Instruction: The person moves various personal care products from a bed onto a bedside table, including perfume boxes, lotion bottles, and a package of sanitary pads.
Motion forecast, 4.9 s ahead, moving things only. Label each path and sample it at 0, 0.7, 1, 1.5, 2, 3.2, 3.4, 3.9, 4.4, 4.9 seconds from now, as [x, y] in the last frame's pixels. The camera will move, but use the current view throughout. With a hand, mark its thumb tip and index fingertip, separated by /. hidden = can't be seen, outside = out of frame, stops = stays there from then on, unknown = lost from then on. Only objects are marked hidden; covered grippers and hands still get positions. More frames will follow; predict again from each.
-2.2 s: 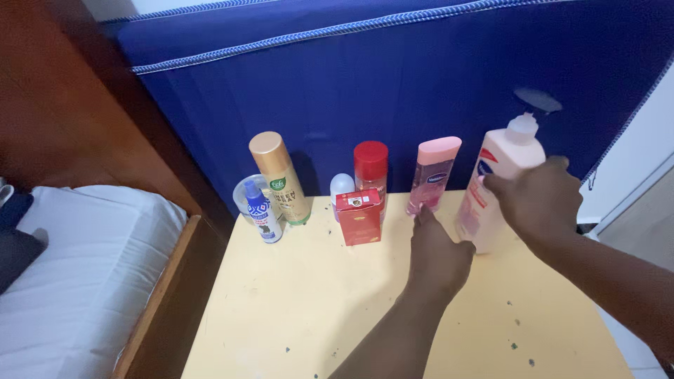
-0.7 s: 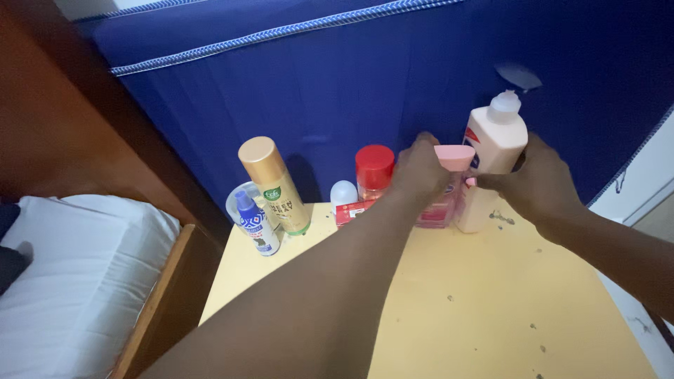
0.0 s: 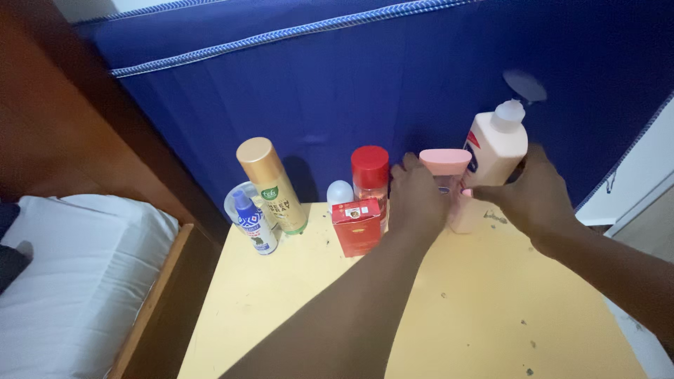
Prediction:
large pale pink lotion pump bottle: [489, 166] [476, 140] [476, 140] [476, 140] [476, 140] hidden hidden hidden hidden hidden
small pink Vaseline oil bottle: [443, 189] [431, 168] [431, 168] [431, 168] [431, 168] hidden hidden hidden hidden hidden
left hand: [461, 186]/[413, 166] [444, 210]/[438, 203] [449, 202]/[442, 204] [454, 103]/[469, 105] unknown
right hand: [468, 197]/[509, 149] [470, 221]/[490, 233] [456, 192]/[468, 206] [466, 60]/[472, 79] unknown

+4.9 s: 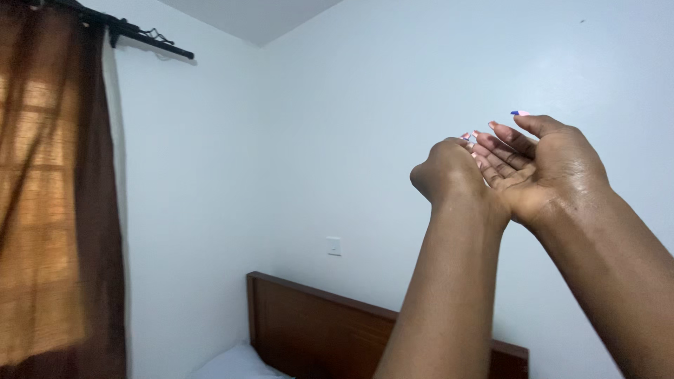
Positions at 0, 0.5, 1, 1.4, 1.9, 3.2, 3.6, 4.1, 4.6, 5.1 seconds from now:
left hand: [462, 149]/[472, 139] [322, 210]/[331, 193] [272, 245]/[280, 228] [266, 263]/[273, 254] [197, 328]/[204, 314] outside outside outside outside outside
right hand: [524, 122]/[504, 128] [419, 191]/[404, 182] [353, 243]/[341, 230] [322, 262]/[308, 249] [259, 325]/[243, 312] outside outside outside outside outside

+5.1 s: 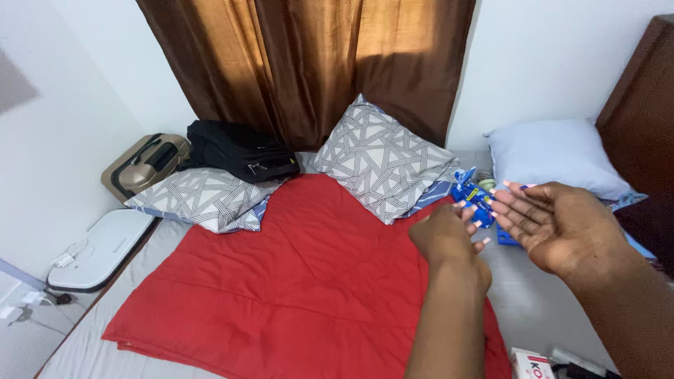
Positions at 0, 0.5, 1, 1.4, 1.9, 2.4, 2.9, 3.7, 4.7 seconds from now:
black Versman lotion bottle: [465, 332] [465, 332] [465, 332] [465, 332] [444, 322] [443, 326] [453, 345] [497, 333] outside
left hand: [454, 210]/[463, 207] [423, 261]/[429, 261] [427, 297]/[426, 300] [446, 332]/[431, 309] [448, 348]/[447, 318] [450, 347]/[452, 323] [448, 350]/[454, 328] [501, 362]/[479, 334] outside
right hand: [539, 194]/[517, 191] [489, 239]/[479, 240] [463, 272]/[455, 276] [454, 308]/[455, 309] [457, 343]/[465, 329] [457, 340]/[469, 337] [450, 358]/[467, 351] [502, 338]/[516, 331] outside

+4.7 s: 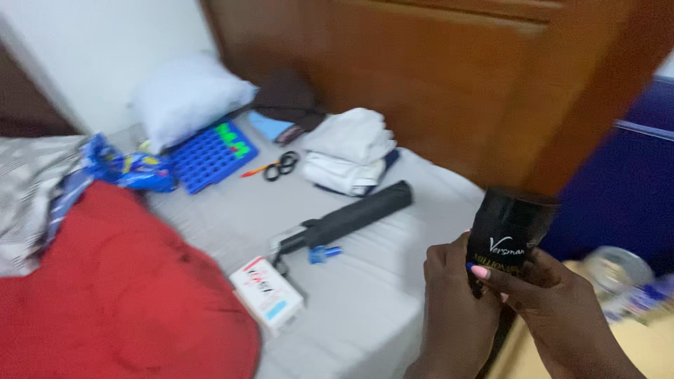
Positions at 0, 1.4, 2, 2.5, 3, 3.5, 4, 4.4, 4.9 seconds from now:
black Versman lotion bottle: [503, 247] outside outside outside outside outside outside stops
left hand: [495, 287]/[471, 232] outside outside outside outside outside outside outside outside
right hand: [486, 271]/[489, 256] outside outside outside outside outside outside outside outside

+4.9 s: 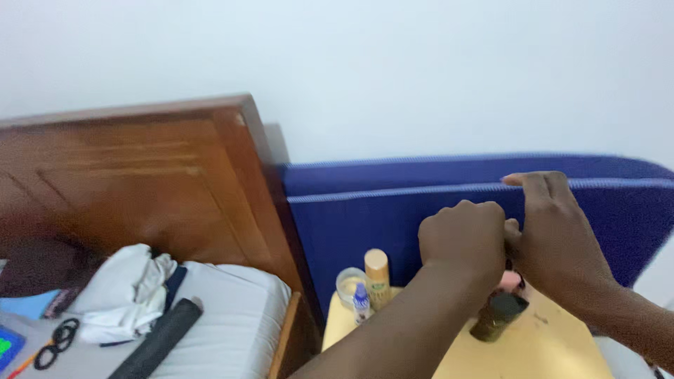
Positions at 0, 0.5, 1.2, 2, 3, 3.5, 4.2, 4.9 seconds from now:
left hand: [506, 240]/[492, 247] [387, 28]/[399, 21] unknown
right hand: [507, 225]/[518, 182] [412, 4]/outside unknown

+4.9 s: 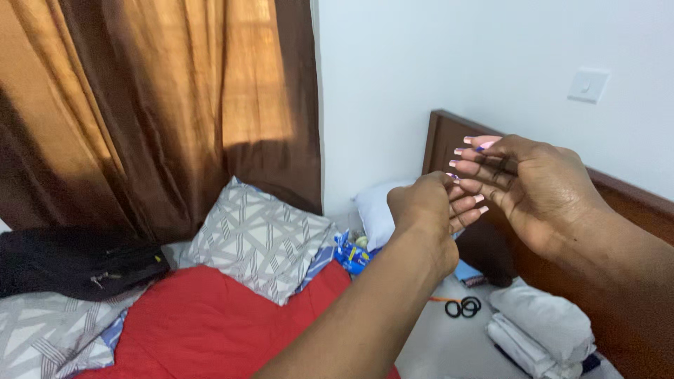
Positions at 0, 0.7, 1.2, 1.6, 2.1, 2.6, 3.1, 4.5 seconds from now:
left hand: [445, 177]/[459, 180] [383, 274]/[388, 275] [360, 335]/[365, 334] [342, 360]/[347, 357] [342, 375]/[347, 375] [352, 363]/[356, 365] [340, 322]/[343, 318] [354, 273]/[350, 270]
right hand: [497, 145]/[471, 148] [422, 246]/[412, 246] [394, 305]/[388, 306] [379, 334]/[373, 334] [374, 342]/[369, 343] [373, 336]/[367, 338] [367, 312]/[362, 315] [361, 279]/[364, 269]

